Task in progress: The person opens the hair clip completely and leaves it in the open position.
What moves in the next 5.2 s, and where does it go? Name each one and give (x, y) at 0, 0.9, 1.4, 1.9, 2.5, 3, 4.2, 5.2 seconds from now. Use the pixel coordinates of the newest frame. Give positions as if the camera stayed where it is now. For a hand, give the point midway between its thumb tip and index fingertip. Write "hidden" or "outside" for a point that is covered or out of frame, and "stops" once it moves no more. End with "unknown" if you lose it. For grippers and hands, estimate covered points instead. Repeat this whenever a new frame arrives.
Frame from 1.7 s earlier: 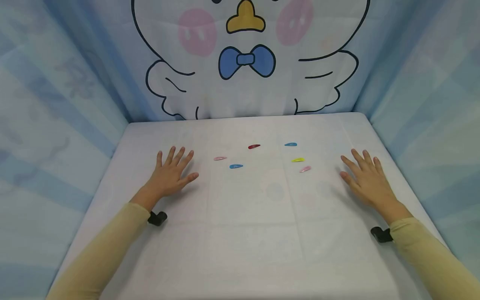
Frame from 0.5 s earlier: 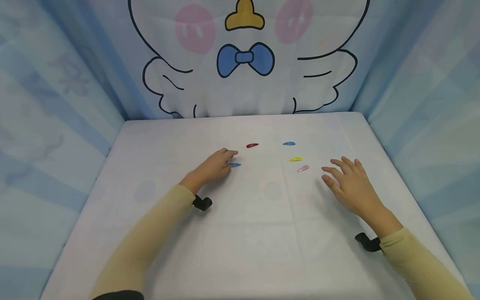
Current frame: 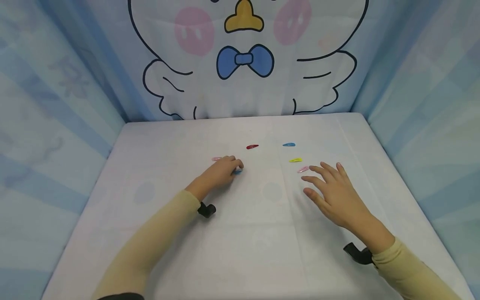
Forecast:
blue snap hair clip: (237, 172) (253, 190) (266, 197) (266, 192) stops
left hand: (240, 171) (254, 190) (266, 198) (261, 192) (261, 190) (262, 192) (253, 194) (252, 194)
right hand: (304, 184) (281, 197) (271, 198) (273, 193) (277, 196) (278, 196) (275, 189) (301, 170)

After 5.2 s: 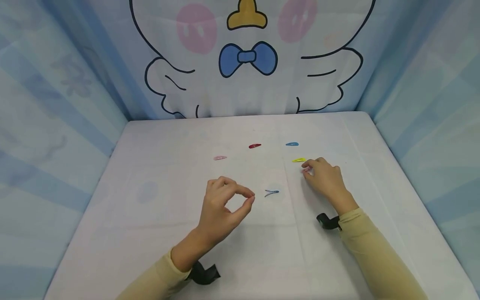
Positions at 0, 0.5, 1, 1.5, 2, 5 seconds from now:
pink snap hair clip: (305, 169) (307, 173) (300, 173) (290, 177) (280, 188) (272, 209)
right hand: (305, 170) (308, 172) (305, 174) (295, 178) (288, 188) (278, 209)

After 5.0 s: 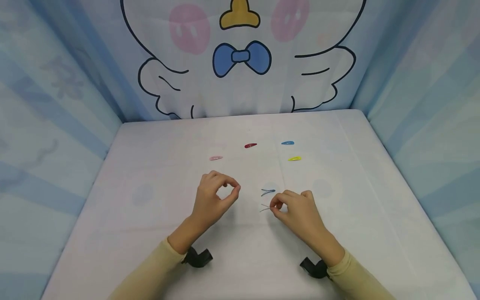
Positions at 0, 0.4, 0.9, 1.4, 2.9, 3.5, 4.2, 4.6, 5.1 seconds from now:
pink snap hair clip: (216, 157) (216, 157) (216, 157) (217, 157) (257, 188) (260, 190) (265, 190) (266, 189) (257, 175)
right hand: (274, 208) (275, 209) (276, 209) (275, 209) (264, 192) (270, 193) (275, 193) (275, 190) (287, 176)

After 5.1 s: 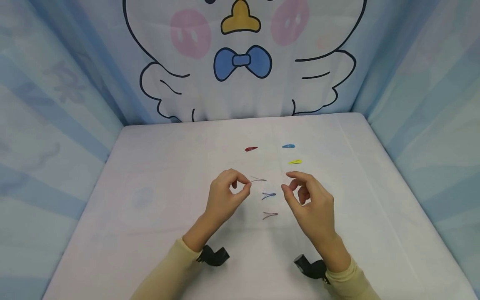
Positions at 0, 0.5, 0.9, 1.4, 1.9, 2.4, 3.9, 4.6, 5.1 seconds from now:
pink snap hair clip: (257, 179) (246, 185) stops
yellow snap hair clip: (295, 163) (295, 163) (295, 163) (295, 163) (297, 170) (296, 174) (269, 193) stops
left hand: (249, 184) (241, 186) (240, 186) (239, 186) (238, 180) (238, 182) (264, 193) stops
right hand: (287, 180) (297, 167) (300, 159) (300, 162) (300, 169) (300, 172) (273, 193) (274, 194) (277, 193)

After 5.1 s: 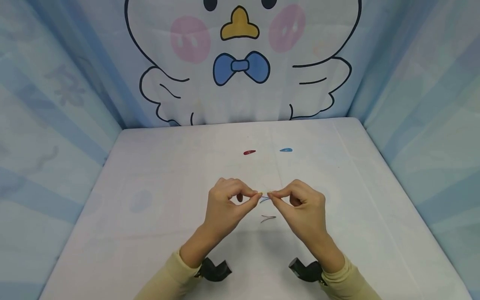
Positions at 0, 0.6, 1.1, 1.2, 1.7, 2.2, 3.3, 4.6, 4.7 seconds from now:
yellow snap hair clip: (265, 193) (290, 181) (296, 192) stops
dark red snap hair clip: (249, 152) (249, 152) (249, 152) (249, 152) (249, 152) (249, 152) (254, 154) (282, 199) (283, 190)
left hand: (259, 196) (253, 193) (248, 194) (247, 193) (248, 180) (248, 159) (252, 157) (278, 200) unknown
right hand: (274, 196) (294, 182) (300, 191) (301, 192) (303, 192) (302, 198) (304, 207) (289, 200) (289, 199)

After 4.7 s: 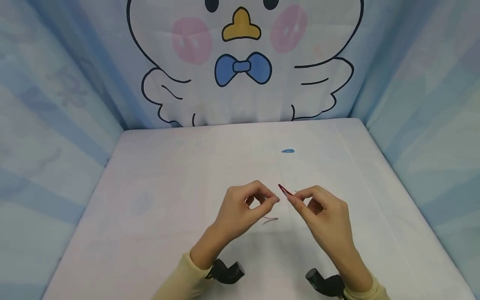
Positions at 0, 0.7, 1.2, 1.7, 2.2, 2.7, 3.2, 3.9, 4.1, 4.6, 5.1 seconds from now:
dark red snap hair clip: (286, 191) (275, 199) (278, 198) (281, 194) (276, 181) (265, 167) (260, 172) (257, 173) stops
right hand: (291, 200) (283, 203) (284, 200) (288, 199) (294, 194) (303, 198) (305, 198) (299, 175) (295, 167) (293, 151) (295, 149)

